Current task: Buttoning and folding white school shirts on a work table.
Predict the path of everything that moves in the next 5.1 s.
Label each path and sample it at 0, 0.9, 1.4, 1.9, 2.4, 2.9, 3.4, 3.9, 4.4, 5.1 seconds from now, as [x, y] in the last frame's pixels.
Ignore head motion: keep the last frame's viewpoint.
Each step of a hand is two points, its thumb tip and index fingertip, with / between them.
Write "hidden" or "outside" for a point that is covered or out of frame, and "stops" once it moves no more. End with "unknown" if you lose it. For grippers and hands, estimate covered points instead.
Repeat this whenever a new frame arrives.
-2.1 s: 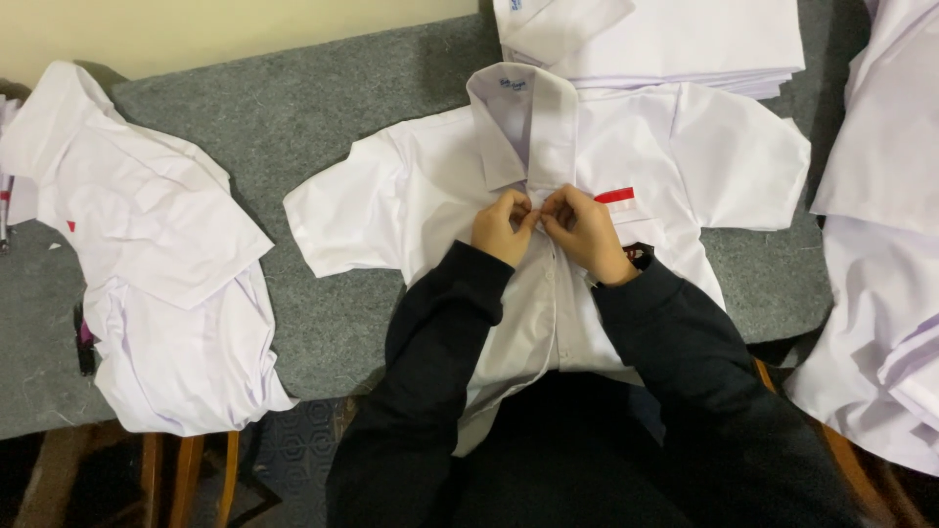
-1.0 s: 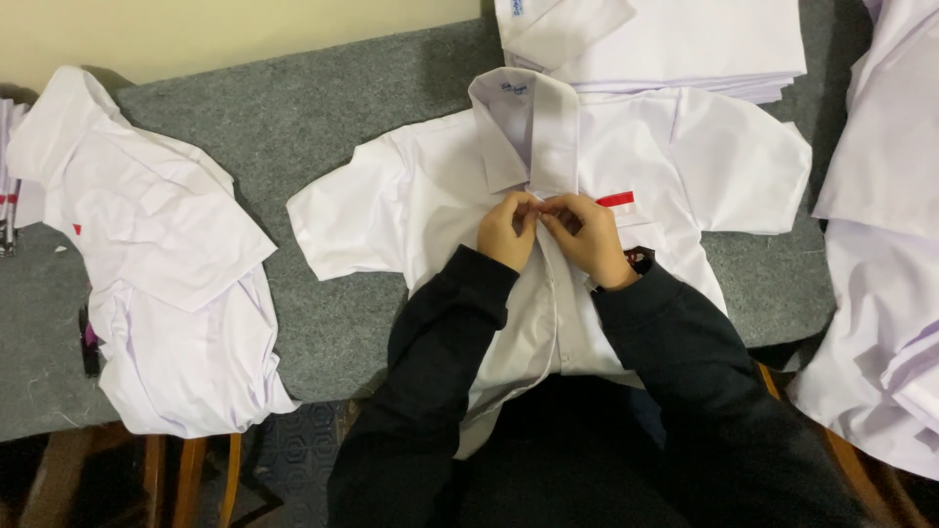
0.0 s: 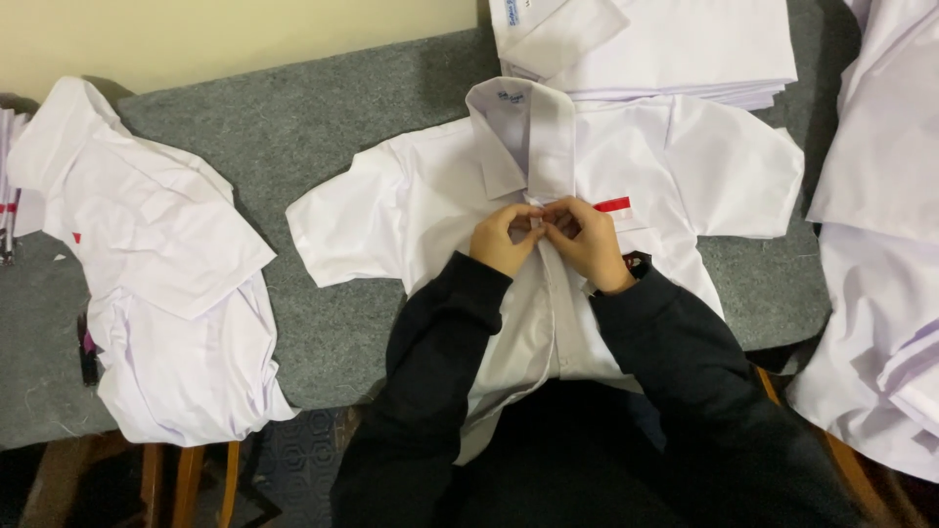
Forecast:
left hand: [545, 228]/[540, 216] [535, 231]/[516, 216] [539, 229]/[512, 210] [537, 228]/[514, 211] [538, 226]/[516, 212] [539, 226]/[514, 207] [531, 224]/[508, 199] [531, 224]/[510, 204] [536, 226]/[514, 204] [537, 227]/[516, 208]
right hand: [539, 226]/[543, 212] [537, 216]/[545, 213] [544, 209]/[545, 212] [541, 209]/[545, 214] [544, 207]/[548, 212] [543, 207]/[545, 213] [536, 218]/[538, 209] [538, 218]/[541, 210] [539, 209]/[541, 212] [541, 207]/[543, 214]

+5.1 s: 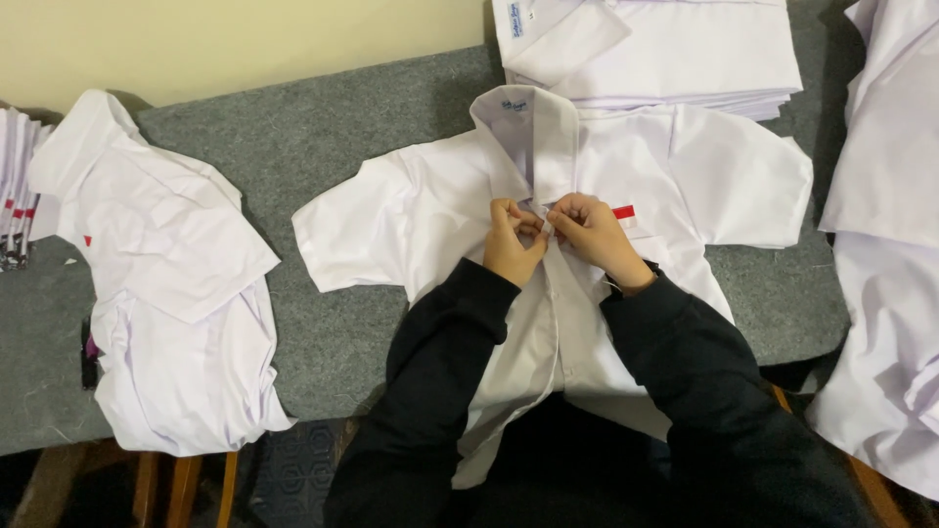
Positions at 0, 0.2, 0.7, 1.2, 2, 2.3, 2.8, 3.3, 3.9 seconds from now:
left hand: [544, 236]/[521, 217] [543, 236]/[521, 216] [540, 226]/[513, 210] [536, 239]/[536, 216] [542, 221]/[536, 203] [512, 197]/[522, 170] [516, 180]/[516, 165] [521, 193]/[519, 177] [526, 190]/[517, 167]
right hand: [547, 215]/[549, 223] [550, 215]/[550, 222] [547, 224]/[542, 218] [547, 224]/[546, 216] [574, 226]/[576, 229] [551, 349]/[584, 343] [572, 374]/[590, 383] [557, 395]/[566, 419] [578, 409]/[579, 433]

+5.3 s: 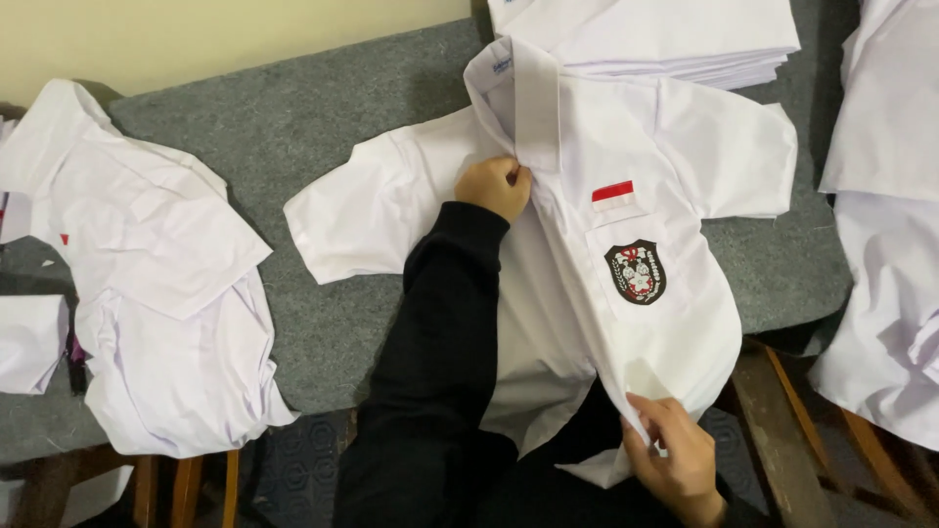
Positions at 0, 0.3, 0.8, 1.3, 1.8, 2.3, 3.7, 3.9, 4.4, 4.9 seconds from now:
white short-sleeved school shirt with pocket badge: [563, 268] [564, 270] [560, 271] [562, 273] [556, 272] [557, 269] [552, 184] stops
left hand: [524, 168]/[512, 192] [547, 175]/[537, 171] [548, 173]/[520, 163] [539, 169]/[526, 165] [476, 160]/[465, 159] [439, 153]/[405, 135] [546, 109]/[543, 86] [545, 107]/[540, 91] [543, 109]/[537, 87] [536, 103]/[535, 87]
right hand: [629, 420]/[629, 401] [597, 423]/[596, 389] [600, 411]/[586, 388] [604, 413]/[587, 385] [651, 427]/[644, 363] [609, 124]/[622, 88] [537, 180]/[554, 171] [536, 198]/[551, 175] stops

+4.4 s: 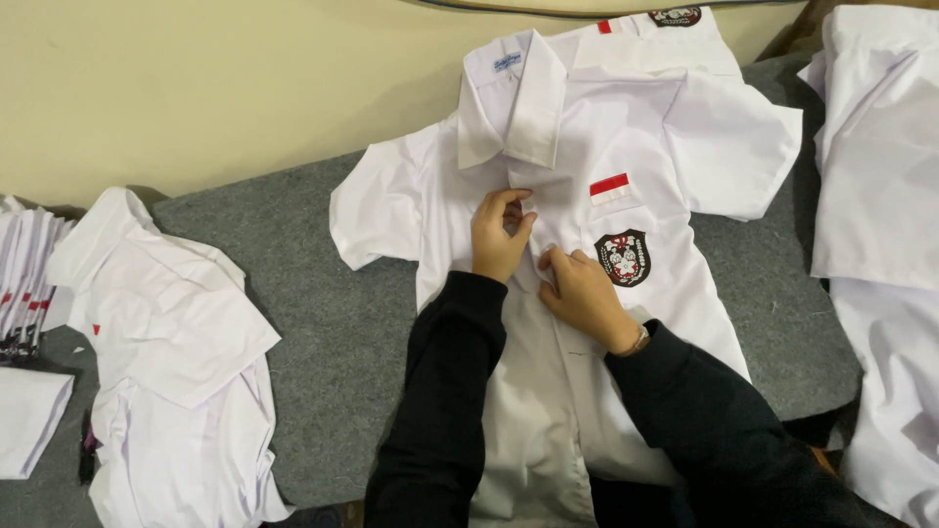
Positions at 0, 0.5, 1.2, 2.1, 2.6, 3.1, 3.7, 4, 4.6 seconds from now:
left hand: [534, 210]/[526, 191] [526, 205]/[524, 191] [523, 209]/[510, 212] [521, 265]/[522, 255] [517, 271]/[518, 258] [539, 271]/[534, 264] stops
right hand: [542, 289]/[546, 267] [539, 286]/[544, 266] [536, 257]/[531, 207] [544, 279]/[552, 271] [542, 286]/[548, 272] [552, 274]/[560, 270] [555, 272]/[565, 267] [551, 268]/[558, 267] [546, 276]/[558, 274]

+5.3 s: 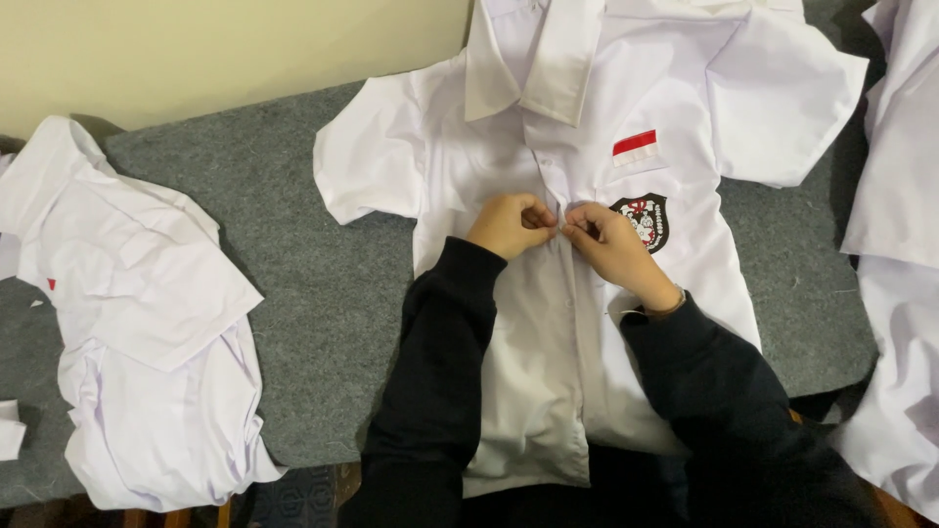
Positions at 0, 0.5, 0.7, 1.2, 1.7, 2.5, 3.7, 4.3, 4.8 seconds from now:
left hand: [555, 235]/[552, 225] [554, 235]/[549, 225] [552, 234]/[548, 224] [560, 225]/[555, 216] [555, 225]/[552, 218] [550, 227]/[550, 219] [550, 225]/[550, 218] [553, 234]/[537, 214] [551, 221]/[547, 199]

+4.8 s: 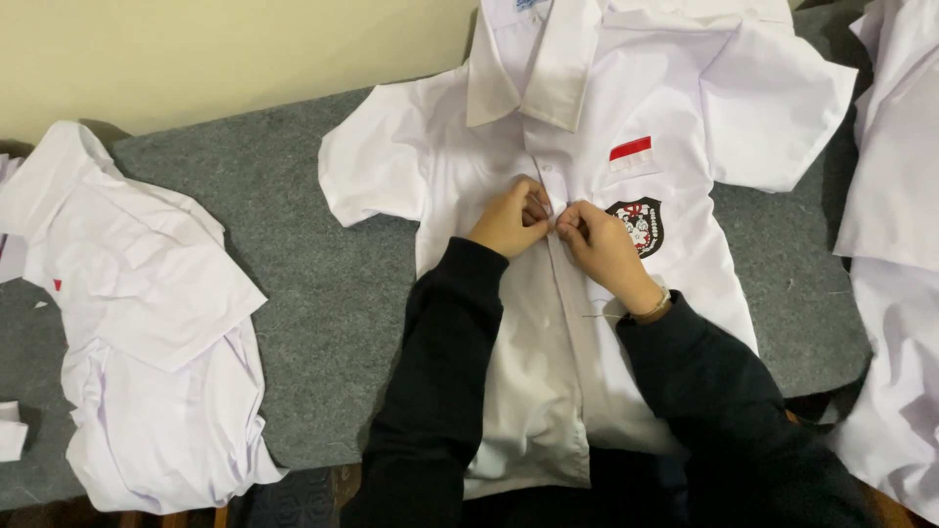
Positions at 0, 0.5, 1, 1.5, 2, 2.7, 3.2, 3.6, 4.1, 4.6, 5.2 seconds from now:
white short-sleeved school shirt with pocket badge: [558, 239] [559, 238] [557, 238] [559, 239] [555, 244] [551, 251] [551, 251] [560, 254] stops
left hand: [550, 224]/[546, 202] [555, 176]/[541, 179] [552, 171]/[536, 164] [549, 171]/[536, 173] [541, 166]/[528, 171] [521, 168]/[515, 175] [536, 167]/[519, 173] [536, 192]/[515, 172] [560, 341]/[553, 328] [569, 324]/[558, 312] [570, 320]/[562, 314]
right hand: [557, 228]/[564, 226] [562, 261]/[557, 234] [557, 278]/[552, 255] [552, 282]/[548, 252] [557, 285]/[544, 246] [563, 302]/[544, 266] [560, 314]/[542, 274] [574, 370]/[574, 334] [575, 339]/[590, 327] [585, 322]/[597, 319] [581, 321]/[591, 322]

